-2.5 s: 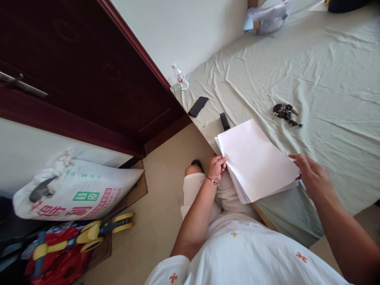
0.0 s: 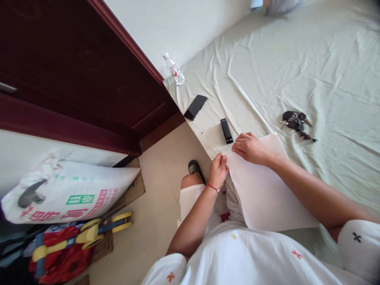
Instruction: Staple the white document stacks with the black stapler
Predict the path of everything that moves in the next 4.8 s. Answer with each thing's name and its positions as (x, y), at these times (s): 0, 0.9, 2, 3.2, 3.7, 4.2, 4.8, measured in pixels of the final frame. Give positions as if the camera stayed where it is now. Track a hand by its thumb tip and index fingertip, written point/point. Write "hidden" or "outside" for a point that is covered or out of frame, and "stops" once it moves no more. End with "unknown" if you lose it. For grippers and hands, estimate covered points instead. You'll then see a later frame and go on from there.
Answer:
white document stack: (267, 184) (267, 185) (265, 174) (263, 178) (256, 174) (256, 168) (260, 162)
left hand: (228, 153)/(225, 162) (226, 149)/(228, 147) (221, 144)/(231, 136) (234, 165)/(230, 176) (228, 163)/(231, 165) (226, 160)/(226, 158) (230, 163)/(225, 174)
right hand: (233, 149)/(237, 155) (236, 146)/(236, 149) (237, 134)/(238, 138) (256, 130)/(254, 124) (276, 136)/(277, 122) (274, 140)/(265, 136) (273, 139)/(274, 145)

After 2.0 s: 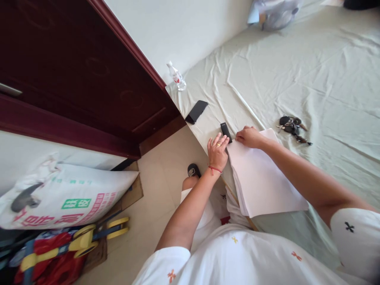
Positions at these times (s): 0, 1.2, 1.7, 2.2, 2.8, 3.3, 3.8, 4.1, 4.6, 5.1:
white document stack: (264, 176) (262, 179) (256, 175) (255, 170) (258, 164) stops
left hand: (221, 147)/(230, 139) (234, 167)/(230, 178) (228, 165)/(230, 167) (226, 161)/(226, 160) (230, 165)/(225, 176) (231, 164)/(224, 175) (231, 165)/(226, 175) stops
right hand: (236, 137)/(238, 141) (254, 133)/(252, 128) (273, 139)/(274, 126) (272, 142)/(263, 139) (270, 141)/(272, 147) (270, 141)/(274, 144) (269, 141)/(273, 145) (270, 140)/(276, 142) (270, 140)/(274, 144) (277, 166)/(289, 172)

